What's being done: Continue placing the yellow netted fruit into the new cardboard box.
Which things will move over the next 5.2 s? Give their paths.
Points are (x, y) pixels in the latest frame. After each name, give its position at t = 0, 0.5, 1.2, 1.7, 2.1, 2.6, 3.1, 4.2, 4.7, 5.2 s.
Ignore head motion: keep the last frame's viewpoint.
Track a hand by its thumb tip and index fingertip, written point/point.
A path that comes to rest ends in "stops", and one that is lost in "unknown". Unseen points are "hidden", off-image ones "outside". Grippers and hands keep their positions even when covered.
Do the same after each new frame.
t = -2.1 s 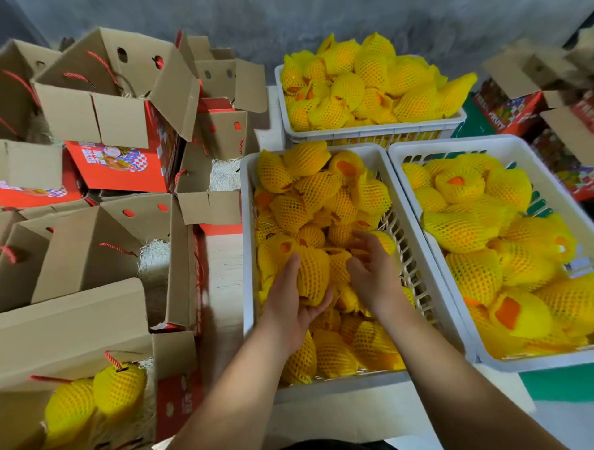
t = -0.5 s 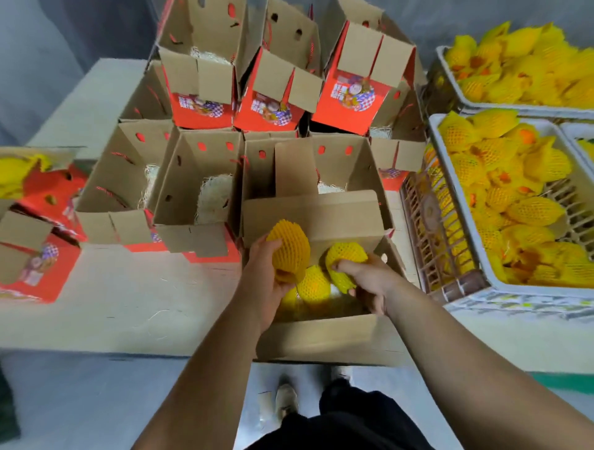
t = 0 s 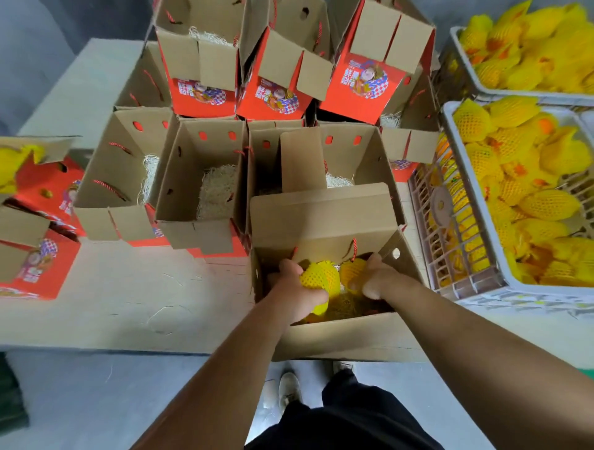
yellow netted fruit: (320, 281) (315, 294) (303, 307) stops
yellow netted fruit: hidden hidden hidden hidden (558, 230) (551, 230) (571, 219) (484, 220) (369, 247) (287, 255)
yellow netted fruit: hidden hidden hidden hidden hidden hidden hidden (510, 218) (513, 212) (372, 248)
left hand: (326, 293)/(299, 271) (316, 276)/(320, 241) (310, 261)/(323, 259) (507, 218)/(524, 217) (553, 228)/(558, 226) (552, 232)/(551, 230) (572, 203)/(537, 199) (492, 193)/(466, 194) (369, 229)/(356, 226) (287, 247)/(281, 233)
right hand: (358, 286)/(376, 261) (299, 298)/(318, 275) (312, 280)/(312, 270) (509, 222)/(508, 213) (551, 246)/(576, 231) (542, 233)/(553, 236) (569, 212)/(563, 194) (502, 217)/(509, 211) (490, 215)/(515, 210) (355, 244)/(369, 234)

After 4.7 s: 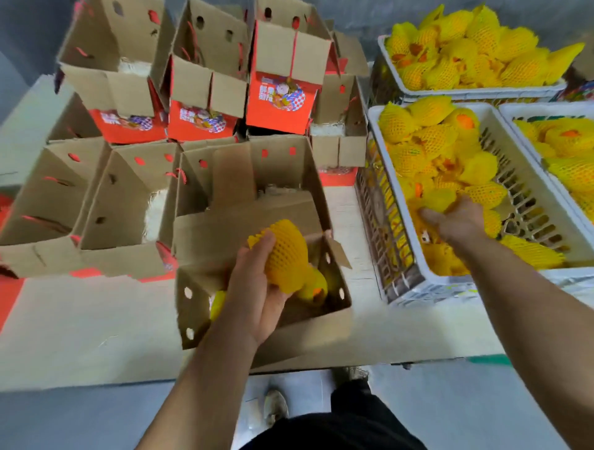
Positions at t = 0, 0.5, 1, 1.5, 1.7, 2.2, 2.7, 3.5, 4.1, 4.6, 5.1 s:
yellow netted fruit: (283, 255) (210, 270) (207, 285) (246, 286) (270, 287) (304, 288) (298, 284) (326, 284) (353, 283) stops
yellow netted fruit: (436, 206) (285, 256) (260, 312) (267, 316) (269, 317) (275, 320) stops
yellow netted fruit: hidden hidden hidden hidden hidden hidden hidden hidden (511, 221) (489, 186) (492, 183)
left hand: (273, 238)/(275, 235) (204, 264)/(204, 250) (208, 269)/(204, 263) (238, 260)/(244, 257) (240, 248)/(271, 257) (264, 306)/(269, 300) (269, 296)/(273, 287) (468, 203)/(474, 201) (482, 210)/(471, 208) (465, 183)/(467, 190) (470, 177)/(476, 196)
right hand: (415, 211)/(441, 203) (270, 254)/(286, 242) (258, 313)/(269, 302) (247, 259)/(247, 269) (262, 282)/(268, 273) (302, 308)/(307, 294) (293, 301)/(298, 289) (508, 260)/(503, 231) (519, 239)/(506, 207) (482, 202)/(477, 182) (484, 198)/(467, 189)

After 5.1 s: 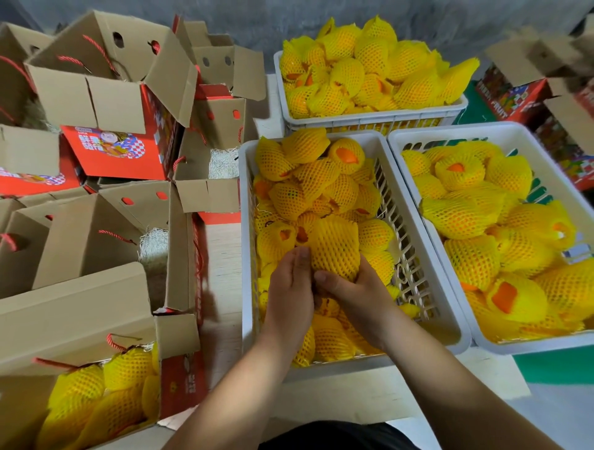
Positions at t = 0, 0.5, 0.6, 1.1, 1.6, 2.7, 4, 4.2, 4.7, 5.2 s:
yellow netted fruit: (334, 249) (299, 270) (297, 270) (301, 268) (150, 315) (50, 379) (33, 397) stops
yellow netted fruit: (374, 235) (374, 235) (362, 234) (353, 223) (236, 270) (112, 362) (106, 362) (97, 369) (90, 375) (93, 372)
left hand: (301, 247)/(320, 263) (295, 257)/(294, 246) (295, 255)/(294, 247) (314, 261)/(299, 248) (157, 312)/(166, 282) (57, 373)/(37, 369) (64, 411)/(84, 363) (53, 408)/(76, 368) (53, 404)/(69, 361) (51, 393)/(55, 373)
right hand: (314, 274)/(319, 251) (340, 254)/(343, 236) (352, 242)/(361, 209) (341, 237)/(364, 207) (210, 282)/(201, 265) (70, 379)/(110, 345) (86, 370)/(114, 346) (81, 377)/(112, 347) (67, 419)/(96, 371) (53, 415)/(98, 368)

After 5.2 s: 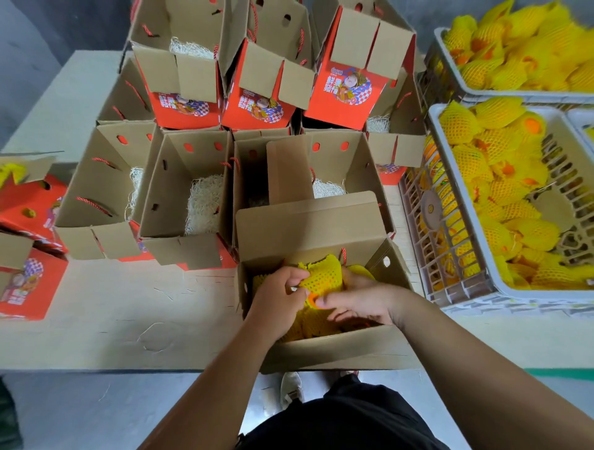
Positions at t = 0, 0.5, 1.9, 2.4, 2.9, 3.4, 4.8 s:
yellow netted fruit: (322, 279) (318, 280) (310, 285) stops
yellow netted fruit: hidden hidden hidden (488, 221) (526, 186) (458, 190) (289, 282)
yellow netted fruit: hidden hidden hidden (507, 172) (507, 172) (467, 192) (343, 277)
left hand: (305, 287)/(309, 271) (318, 307)/(310, 289) (424, 234)/(438, 218) (503, 209)/(500, 205) (546, 201)/(522, 160) (471, 213)/(448, 182) (303, 288)/(276, 270)
right hand: (314, 303)/(320, 279) (319, 313)/(328, 269) (428, 222)/(418, 206) (474, 253)/(476, 215) (538, 173)/(502, 179) (435, 213)/(458, 183) (326, 282)/(356, 259)

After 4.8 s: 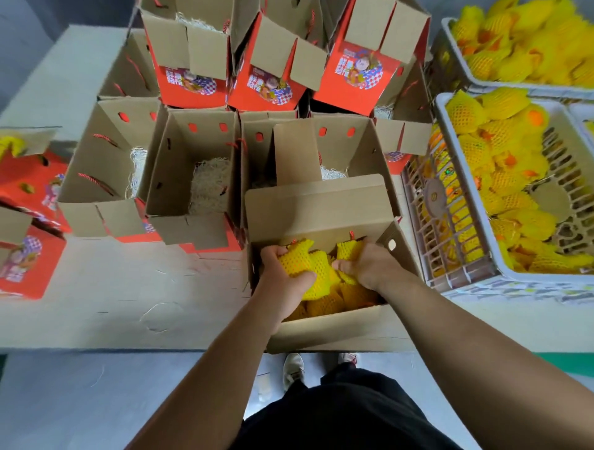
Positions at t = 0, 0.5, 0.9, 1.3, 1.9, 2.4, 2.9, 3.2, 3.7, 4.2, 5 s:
yellow netted fruit: (298, 262) (310, 263) (284, 281) (284, 277) (326, 293) (344, 274) (323, 288) (312, 284) (323, 295) stops
yellow netted fruit: (351, 258) (345, 270) (345, 270) (345, 270) hidden hidden hidden hidden (344, 267) (364, 270) (364, 270)
left hand: (311, 268)/(285, 250) (327, 279)/(300, 251) (264, 246)/(274, 228) (275, 245)/(283, 234) (287, 264)/(294, 247) (305, 301)/(315, 292) (296, 291)/(295, 288) (309, 295)/(296, 293) (312, 298)/(303, 306) (386, 237)/(390, 236) (508, 204)/(501, 204)
right hand: (333, 264)/(362, 243) (319, 253)/(322, 246) (270, 297)/(290, 275) (273, 302)/(289, 285) (316, 279)/(322, 280) (343, 278)/(335, 260) (309, 293)/(324, 266) (302, 299)/(328, 278) (345, 279)/(341, 271) (389, 233)/(382, 230) (486, 273)/(477, 255)

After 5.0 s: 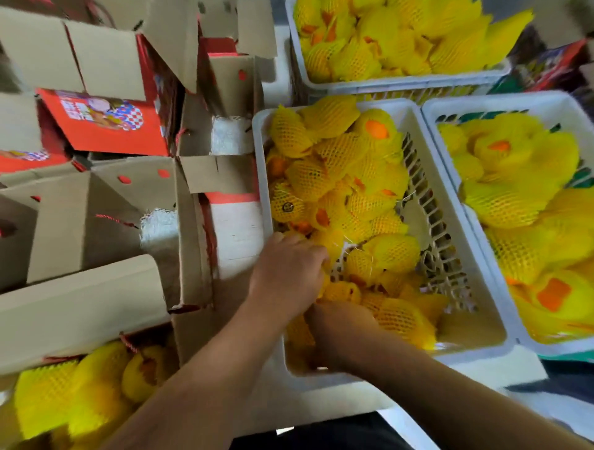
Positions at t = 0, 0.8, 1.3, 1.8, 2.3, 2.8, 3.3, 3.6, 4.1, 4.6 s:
yellow netted fruit: (316, 278) (311, 246) (284, 275) (87, 352) outside (80, 383) (100, 363) (111, 358) (103, 366) (93, 375)
yellow netted fruit: hidden (346, 214) (330, 218) (72, 373) (40, 397) (123, 404) (127, 403) (144, 400) (142, 400) (150, 398)
left hand: (324, 262)/(325, 257) (335, 250)/(301, 219) (271, 267)/(277, 246) outside/(72, 324) outside (57, 437)/(57, 380) (98, 414)/(107, 382) (142, 397)/(160, 348) (133, 377)/(138, 332) (69, 415)/(91, 403)
right hand: (308, 349)/(311, 318) (332, 218)/(337, 214) (314, 233)/(342, 206) (53, 413)/(69, 337) (16, 401)/(48, 360) (98, 415)/(133, 361) (85, 431)/(147, 352) (107, 410)/(160, 353) (107, 426)/(164, 383) (133, 400)/(171, 374)

